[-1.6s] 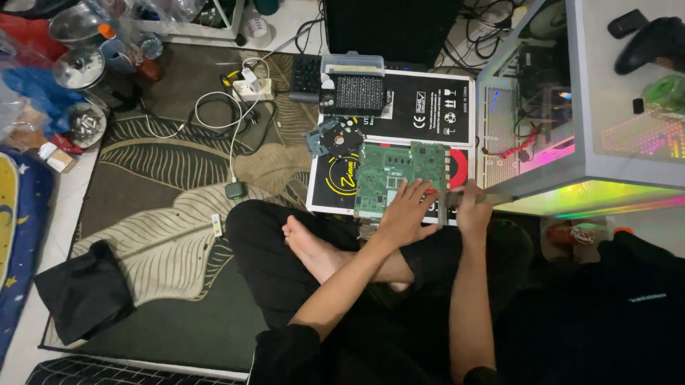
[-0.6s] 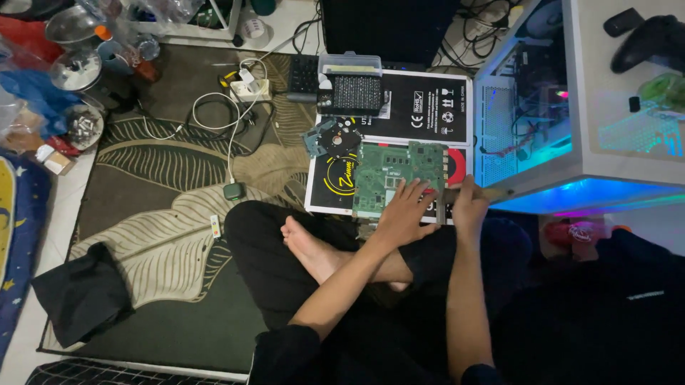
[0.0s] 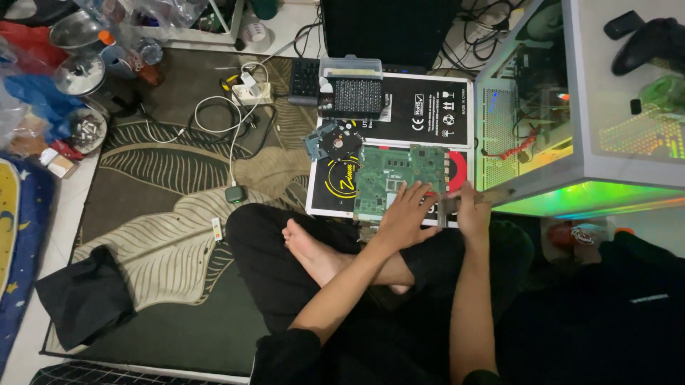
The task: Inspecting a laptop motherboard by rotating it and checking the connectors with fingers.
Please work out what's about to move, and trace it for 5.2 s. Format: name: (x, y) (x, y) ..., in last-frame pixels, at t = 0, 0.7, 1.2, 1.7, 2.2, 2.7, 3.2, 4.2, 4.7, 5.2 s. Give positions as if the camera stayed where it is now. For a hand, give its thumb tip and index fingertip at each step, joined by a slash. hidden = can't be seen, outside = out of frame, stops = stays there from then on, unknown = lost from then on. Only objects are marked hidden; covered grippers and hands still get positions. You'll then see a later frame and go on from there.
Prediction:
green laptop motherboard: (400, 178) (396, 176) (397, 176) (404, 177) (409, 180) (408, 180) (410, 182) (408, 183) (411, 183) (423, 177)
wooden-handled paintbrush: (478, 200) (472, 202) (467, 206) (447, 211) (428, 211) (437, 196) (424, 202) (435, 190) (431, 194) (450, 196)
left hand: (436, 232)/(437, 198) (401, 220)/(390, 181) (402, 214)/(390, 180) (405, 218)/(397, 183) (405, 225)/(401, 185) (407, 223)/(398, 183) (407, 224)/(396, 180) (404, 224)/(395, 182) (371, 174)/(373, 163) (383, 155)/(379, 147)
right hand: (466, 184)/(450, 195) (454, 190)/(444, 195) (448, 191)/(445, 203) (428, 203)/(423, 197) (417, 196)/(412, 193) (428, 188)/(418, 185) (409, 195)/(401, 191) (427, 178)/(418, 179) (426, 177)/(413, 177) (450, 176)/(438, 169)

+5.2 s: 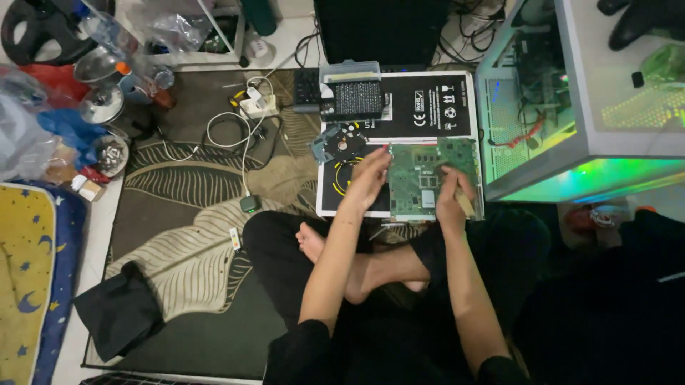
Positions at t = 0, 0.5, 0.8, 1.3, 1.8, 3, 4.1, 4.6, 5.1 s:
green laptop motherboard: (430, 175) (426, 162) (419, 171) (416, 170) (416, 168) (451, 173) (423, 177) (414, 172) (419, 177)
wooden-handled paintbrush: (458, 192) (446, 182) (444, 181) (449, 173) (433, 184) (483, 201) (482, 181) (459, 194) (467, 187)
left hand: (388, 158)/(384, 150) (403, 164)/(392, 136) (400, 169)/(392, 162) (399, 170)/(384, 169) (397, 172)/(380, 171) (423, 207)/(449, 189) (398, 192)/(395, 186) stops
right hand: (456, 172)/(444, 166) (446, 161)/(440, 150) (434, 165)/(438, 156) (437, 161)/(434, 160) (415, 174)/(415, 168) (485, 182)/(478, 175) (470, 164)/(477, 157) (454, 181)/(441, 178) (462, 173)/(448, 169)

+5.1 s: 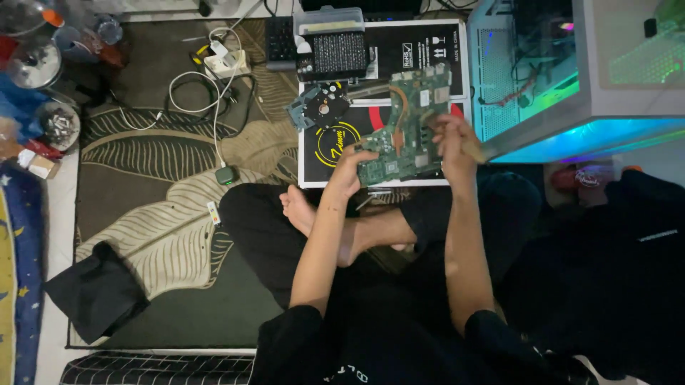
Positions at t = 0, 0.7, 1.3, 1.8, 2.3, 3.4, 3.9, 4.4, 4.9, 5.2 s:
left hand: (379, 153)/(376, 144) (377, 147)/(377, 140) (374, 149)/(373, 145) (381, 147)/(385, 129) (377, 149)/(383, 129) (375, 155)/(386, 122) stops
right hand: (453, 123)/(437, 120) (459, 114)/(436, 135) (461, 113)/(432, 129) (454, 108)/(434, 115) (457, 111)/(434, 125) (459, 111)/(442, 114) (453, 113)/(434, 122) (448, 116)/(433, 124) (455, 113)/(439, 118) (456, 112)/(438, 119)

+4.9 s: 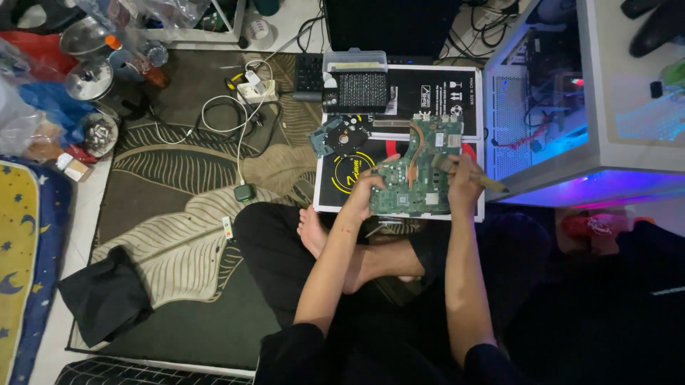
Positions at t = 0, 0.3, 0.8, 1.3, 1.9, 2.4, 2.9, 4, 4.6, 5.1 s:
right hand: (465, 156)/(450, 159) (467, 155)/(449, 160) (465, 157)/(446, 166) (463, 158)/(449, 164) (463, 156)/(447, 158) (463, 156)/(446, 166) (467, 158)/(446, 164) (463, 159)/(446, 168) (459, 156)/(444, 171) (464, 158)/(448, 165)

